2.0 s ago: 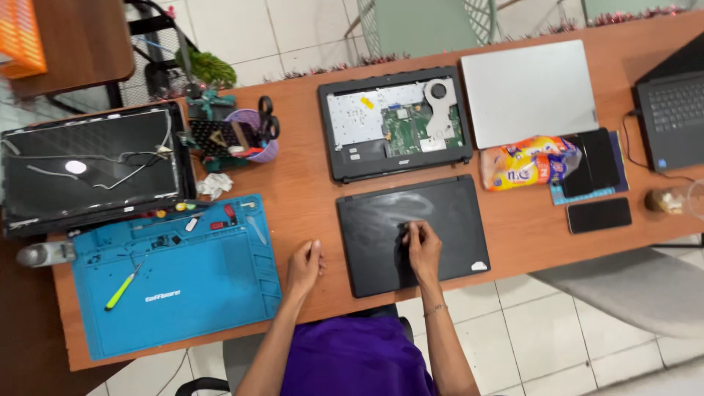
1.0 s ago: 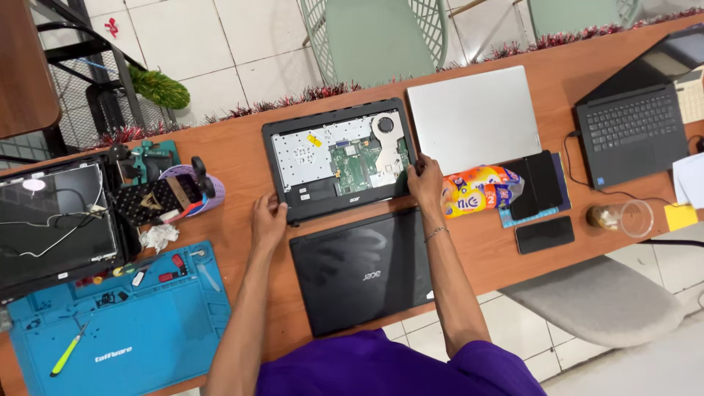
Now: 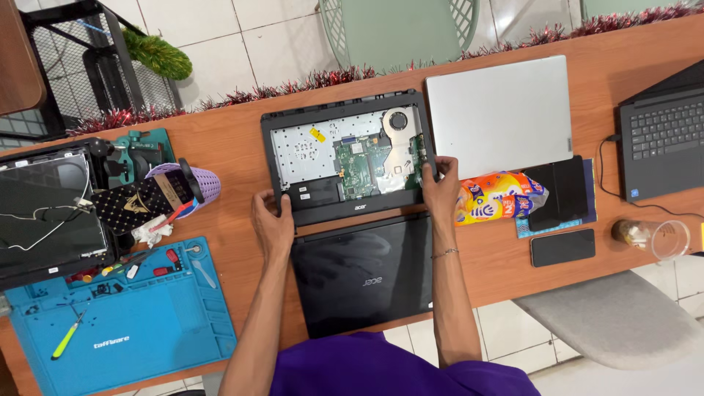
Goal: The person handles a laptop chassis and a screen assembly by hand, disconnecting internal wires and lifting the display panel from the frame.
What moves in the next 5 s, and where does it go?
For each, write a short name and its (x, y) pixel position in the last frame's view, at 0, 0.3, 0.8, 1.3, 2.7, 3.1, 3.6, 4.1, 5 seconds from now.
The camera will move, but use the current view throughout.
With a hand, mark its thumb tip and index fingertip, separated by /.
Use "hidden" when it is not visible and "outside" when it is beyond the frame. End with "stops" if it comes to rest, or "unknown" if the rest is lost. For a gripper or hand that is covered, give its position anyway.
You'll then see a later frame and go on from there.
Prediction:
black Acer screen bezel: (349, 156) (347, 158) (342, 159) (336, 167) (328, 233) (328, 234) (331, 239) stops
laptop keyboard chassis with green motherboard: (349, 156) (347, 157) (343, 159) (337, 167) (329, 233) (329, 234) (331, 239) stops
left hand: (285, 195)/(274, 194) (286, 196)/(273, 191) (285, 197)/(271, 191) (274, 212)/(263, 202) (269, 269)/(260, 257) (270, 268)/(260, 254) (278, 275)/(266, 264) (283, 269)/(272, 259) (284, 271)/(274, 262)
right hand: (427, 165)/(436, 161) (424, 167)/(433, 163) (416, 169)/(427, 161) (413, 173)/(422, 168) (412, 233)/(404, 230) (407, 234)/(402, 228) (409, 238)/(407, 228) (397, 238)/(412, 226) (402, 233)/(410, 231)

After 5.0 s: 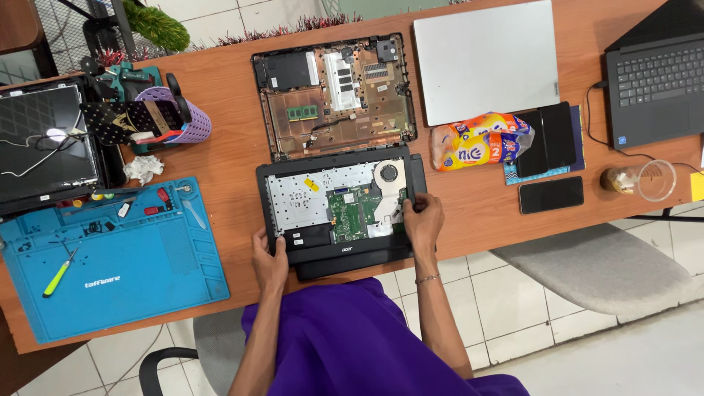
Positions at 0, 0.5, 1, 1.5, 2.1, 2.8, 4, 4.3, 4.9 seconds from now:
black Acer screen bezel: (336, 205) (337, 204) (338, 206) (339, 211) (332, 219) (335, 224) (339, 230) (344, 226) (345, 219)
laptop keyboard chassis with green motherboard: (336, 205) (337, 204) (338, 206) (339, 211) (333, 219) (336, 224) (339, 228) (343, 223) (344, 218)
left hand: (280, 238)/(269, 228) (284, 241)/(267, 227) (288, 241)/(266, 226) (287, 240)/(266, 229) (276, 243)/(263, 235) (261, 246)/(262, 241) (269, 247)/(271, 243) (275, 240)/(274, 234) (274, 230)/(272, 227)
right hand: (407, 200)/(416, 198) (406, 201)/(418, 194) (405, 204)/(417, 196) (406, 209)/(416, 201) (406, 218)/(415, 203) (408, 214)/(418, 204) (406, 219)/(409, 208) (410, 215)/(418, 202) (412, 208)/(418, 197)

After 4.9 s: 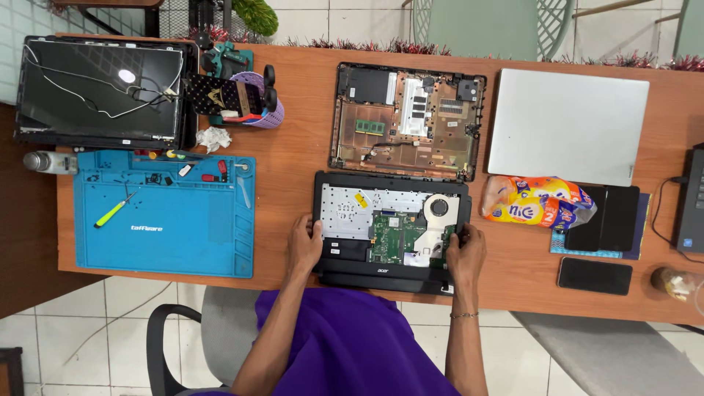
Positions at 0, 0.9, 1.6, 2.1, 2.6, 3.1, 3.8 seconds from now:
copper-lined laptop bottom case: (408, 122) (397, 119) (399, 102) (392, 106) (401, 105) stops
left hand: (318, 221)/(316, 218) (327, 146)/(323, 137) (324, 135)/(323, 132) (318, 140)/(314, 138) (319, 194)/(308, 182) (312, 202)/(301, 190) (317, 186)/(308, 169)
right hand: (454, 234)/(463, 226) (450, 161)/(470, 150) (472, 145)/(475, 137) (460, 151)/(466, 131) (442, 197)/(462, 181) (442, 207)/(456, 191) (448, 203)/(457, 190)

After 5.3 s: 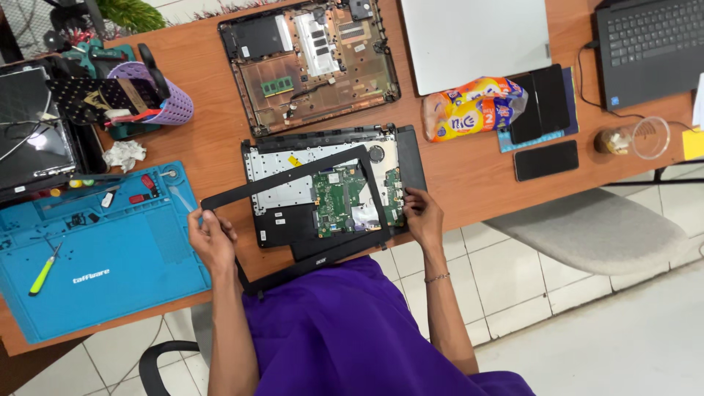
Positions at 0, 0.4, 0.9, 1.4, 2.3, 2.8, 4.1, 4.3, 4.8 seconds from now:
black Acer screen bezel: (300, 218) (321, 213) (324, 212) (323, 219) (399, 247) (419, 271) (336, 153) (338, 131) (337, 120)
laptop keyboard chassis with green motherboard: (327, 187) (324, 189) (327, 190) (319, 203) (406, 221) (414, 224) (324, 125) (326, 102) (325, 89)
left hand: (208, 212)/(212, 210) (234, 191)/(238, 192) (239, 192)/(243, 192) (224, 216)/(225, 211) (411, 395)/(437, 373) (502, 351)/(519, 295) (249, 134)/(226, 111) (251, 112)/(227, 91) (252, 107)/(232, 88)
right hand: (405, 205)/(407, 189) (405, 202)/(404, 196) (403, 202)/(405, 196) (410, 191)/(413, 187) (411, 180)/(399, 165) (393, 180)/(372, 173) (415, 102)/(423, 95) (413, 80)/(423, 68) (412, 79)/(421, 67)

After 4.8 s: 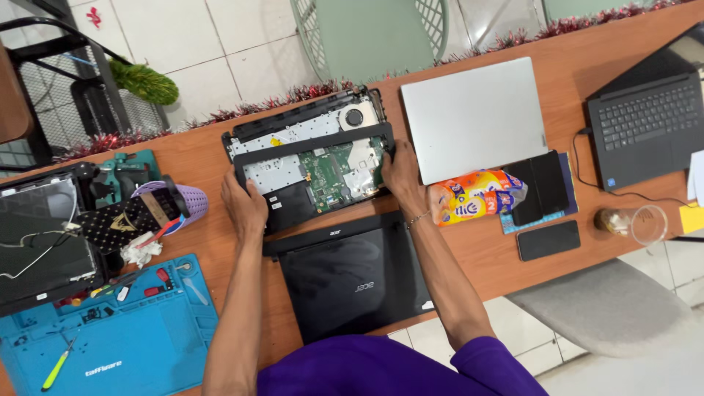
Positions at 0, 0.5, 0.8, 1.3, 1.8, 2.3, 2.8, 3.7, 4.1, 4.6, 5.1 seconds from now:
black Acer screen bezel: (323, 189) (323, 190) (326, 179) (321, 170) stops
laptop display panel with loose wires: (40, 240) (40, 240) (40, 240) (40, 240) (40, 240) (40, 240) outside outside outside outside outside
left hand: (250, 181)/(234, 166) (246, 179)/(232, 168) (247, 177)/(230, 162) (241, 235)/(239, 238) (44, 386)/(59, 387) outside outside outside outside outside outside
right hand: (387, 153)/(394, 143) (391, 151)/(393, 143) (389, 139)/(391, 128) (339, 172)/(346, 176) (144, 316)/(166, 318) (60, 281)/(73, 256) (66, 253)/(88, 222) (60, 253)/(78, 222) (45, 252)/(64, 221) (60, 243)/(59, 209) (34, 251)/(36, 212)

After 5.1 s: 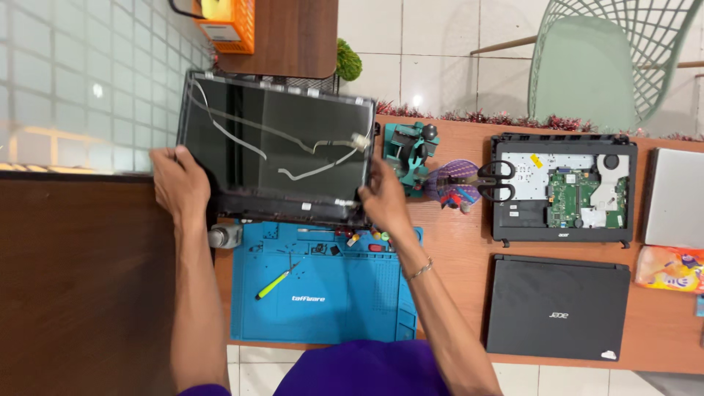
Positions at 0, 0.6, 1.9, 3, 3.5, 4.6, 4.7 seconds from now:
laptop display panel with loose wires: (276, 148) (286, 161) (267, 100) (281, 151) (285, 159) stops
left hand: (180, 147)/(175, 156) (199, 162)/(194, 169) (159, 110)/(158, 119) (194, 152)/(189, 161) (202, 159)/(198, 168) (199, 163)/(197, 171) (197, 162)/(195, 171)
right hand: (359, 186)/(369, 153) (348, 203)/(370, 167) (371, 125)/(374, 111) (349, 187)/(369, 158) (350, 191)/(370, 166) (354, 197)/(370, 171) (354, 197)/(368, 171)

